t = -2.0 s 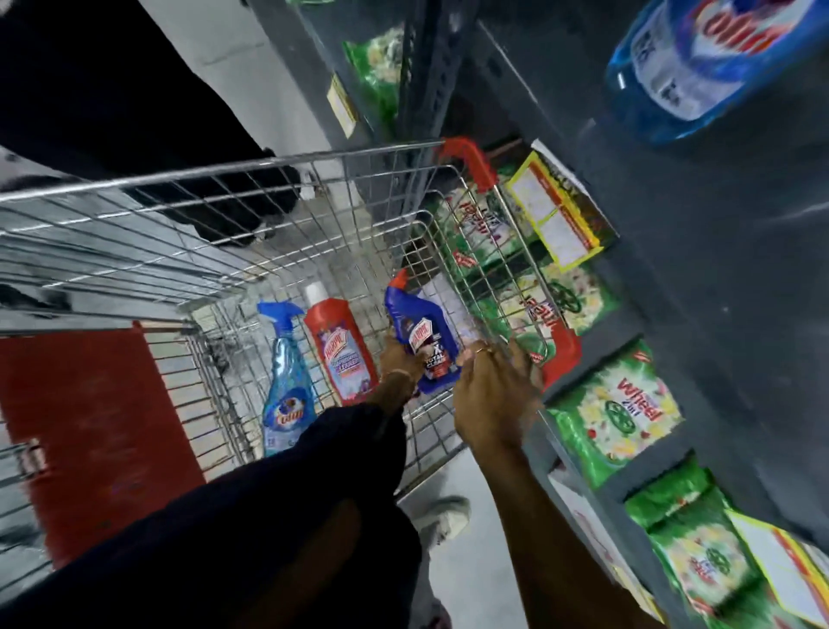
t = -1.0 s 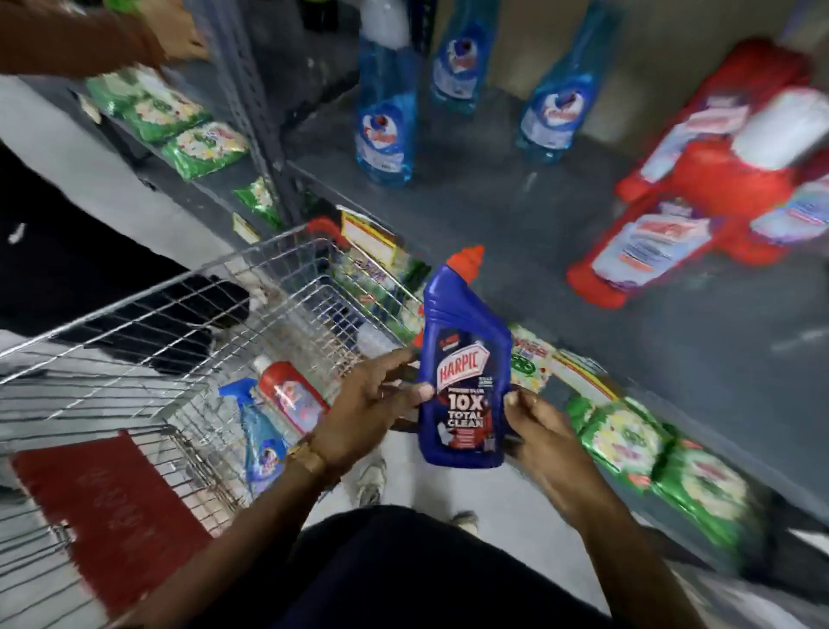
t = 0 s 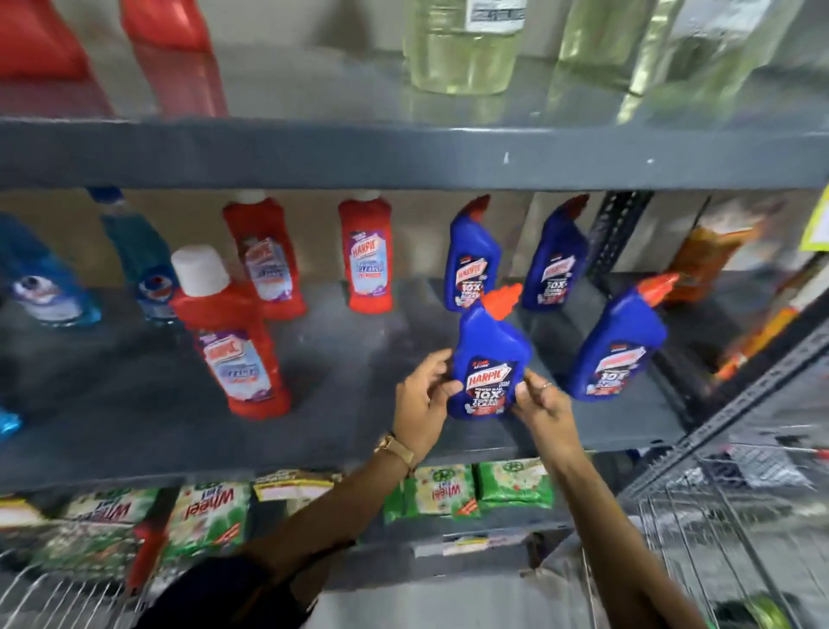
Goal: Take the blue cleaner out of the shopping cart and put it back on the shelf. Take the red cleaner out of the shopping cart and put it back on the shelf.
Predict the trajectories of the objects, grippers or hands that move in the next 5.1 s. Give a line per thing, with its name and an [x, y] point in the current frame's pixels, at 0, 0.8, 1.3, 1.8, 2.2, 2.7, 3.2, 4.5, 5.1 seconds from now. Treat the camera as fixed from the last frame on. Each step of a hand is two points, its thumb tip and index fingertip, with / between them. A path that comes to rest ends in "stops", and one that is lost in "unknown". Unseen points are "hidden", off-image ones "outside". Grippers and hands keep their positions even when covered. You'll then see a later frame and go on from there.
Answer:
dark blue Harpic toilet cleaner bottle: [488, 361] [514, 350] stops
red Harpic bathroom cleaner bottle: outside outside outside outside outside outside [235, 568] [401, 341] [401, 341]
left hand: [456, 385]/[454, 357] [358, 445]/[363, 425] outside outside outside outside [172, 625]/[192, 595] [321, 404]/[327, 395] outside
right hand: [511, 380]/[497, 370] [438, 459]/[429, 451] outside outside outside outside [251, 576]/[233, 575] [433, 397]/[420, 381] outside

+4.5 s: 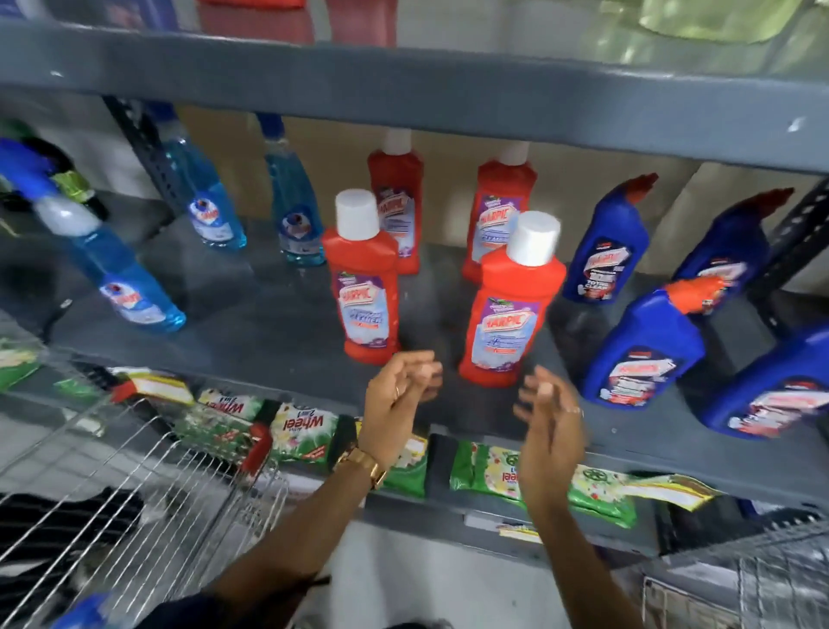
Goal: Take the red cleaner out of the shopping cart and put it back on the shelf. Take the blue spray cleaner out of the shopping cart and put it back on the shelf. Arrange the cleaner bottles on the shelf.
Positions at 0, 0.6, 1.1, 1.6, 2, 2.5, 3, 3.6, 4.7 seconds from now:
light blue Colin spray bottle: [80, 616] [80, 616] outside outside [12, 563] [178, 446] [217, 320] [241, 266] [231, 272]
left hand: [429, 368]/[434, 360] [69, 620]/[66, 620] unknown
right hand: [545, 388]/[533, 368] [96, 567]/[113, 577] [102, 581]/[130, 592] [92, 579]/[117, 592] [72, 557]/[77, 557] [220, 476]/[213, 474] [257, 362]/[237, 356] [265, 310]/[277, 292] [444, 353]/[515, 345]

